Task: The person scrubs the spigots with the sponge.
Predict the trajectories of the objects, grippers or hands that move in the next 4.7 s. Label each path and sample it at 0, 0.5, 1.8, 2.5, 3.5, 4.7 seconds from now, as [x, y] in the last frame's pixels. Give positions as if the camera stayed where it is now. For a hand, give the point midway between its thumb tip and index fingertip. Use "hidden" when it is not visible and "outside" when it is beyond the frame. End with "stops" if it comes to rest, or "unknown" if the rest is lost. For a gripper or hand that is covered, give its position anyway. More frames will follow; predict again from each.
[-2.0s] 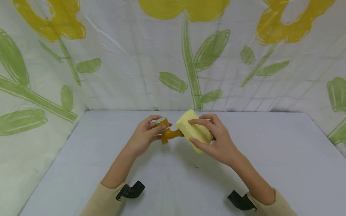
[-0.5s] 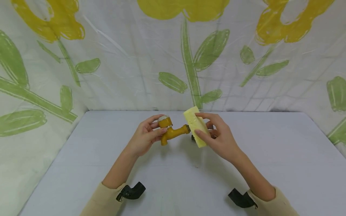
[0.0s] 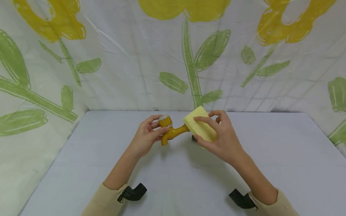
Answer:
yellow spigot: [172, 132] [173, 132] [170, 125] [170, 125] [170, 126] [182, 133]
pale yellow sponge: [201, 125] [197, 127] [187, 134] [188, 133] [190, 135] [196, 126]
left hand: [165, 123] [166, 122] [166, 122] [166, 122] [171, 125] [174, 128]
right hand: [194, 129] [189, 133] [182, 140] [182, 140] [183, 141] [194, 120]

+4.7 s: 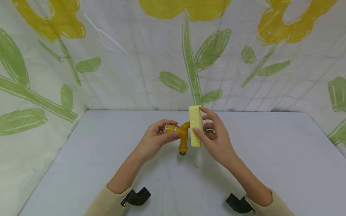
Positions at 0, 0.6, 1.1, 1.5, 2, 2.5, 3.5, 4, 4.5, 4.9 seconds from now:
yellow spigot: [182, 133] [182, 132] [181, 132] [173, 123] [170, 122] [171, 122] [171, 121] [169, 119] stops
pale yellow sponge: [196, 126] [193, 128] [193, 127] [188, 132] [183, 136] [184, 134] [184, 135] [183, 139] stops
left hand: [174, 128] [174, 129] [172, 128] [163, 120] [160, 120] [160, 121] [158, 119] [153, 117] stops
right hand: [195, 120] [193, 121] [193, 121] [187, 125] [182, 132] [182, 132] [183, 133] [181, 136] [183, 132] [184, 132]

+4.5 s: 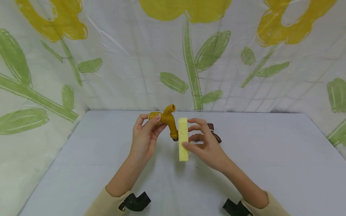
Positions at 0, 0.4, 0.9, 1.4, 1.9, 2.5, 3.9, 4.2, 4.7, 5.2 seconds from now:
yellow spigot: [168, 119] [167, 119] [175, 130] [176, 130] [180, 132] [183, 134] [188, 137] [189, 138] [187, 138] [183, 137]
pale yellow sponge: [183, 139] [183, 139] [185, 136] [188, 132] [192, 128] [195, 126] [202, 121] [204, 120] [202, 120] [201, 123]
left hand: [154, 116] [155, 117] [168, 120] [174, 123] [177, 126] [179, 130] [182, 132] [182, 133] [180, 135] [178, 131]
right hand: [183, 132] [184, 132] [184, 129] [187, 127] [192, 125] [196, 121] [204, 116] [206, 115] stops

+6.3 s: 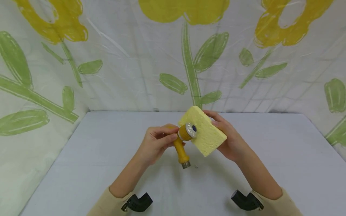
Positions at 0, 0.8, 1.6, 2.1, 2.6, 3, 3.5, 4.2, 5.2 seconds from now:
yellow spigot: [181, 140] [180, 141] [178, 142] [177, 141] [176, 139] [175, 138] [176, 138] [174, 136] [177, 136]
pale yellow sponge: [204, 131] [207, 141] [205, 146] [204, 139] [201, 135] [202, 133] [200, 131] [200, 129] [203, 133]
left hand: [175, 134] [176, 131] [176, 133] [174, 132] [170, 131] [168, 130] [168, 129] [167, 128] [168, 131]
right hand: [203, 117] [200, 130] [198, 141] [195, 141] [192, 140] [194, 141] [193, 141] [198, 137] [200, 127]

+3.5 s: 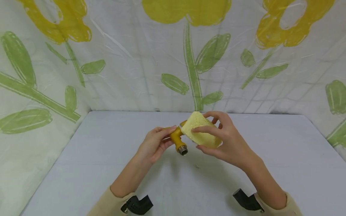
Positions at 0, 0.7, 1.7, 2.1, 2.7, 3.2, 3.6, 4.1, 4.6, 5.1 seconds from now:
yellow spigot: [177, 137] [175, 135] [178, 136] [176, 133] [178, 136] [178, 136] [176, 134] [171, 131] [169, 131] [167, 126]
pale yellow sponge: [201, 131] [201, 129] [205, 133] [200, 135] [201, 131] [202, 129] [205, 126] [215, 128] [237, 131] [247, 133]
left hand: [169, 129] [168, 128] [170, 131] [167, 128] [170, 131] [171, 129] [172, 128] [166, 122] stops
right hand: [194, 141] [199, 137] [201, 127] [200, 136] [200, 129] [201, 128] [203, 124] [213, 125] [233, 128] [244, 127]

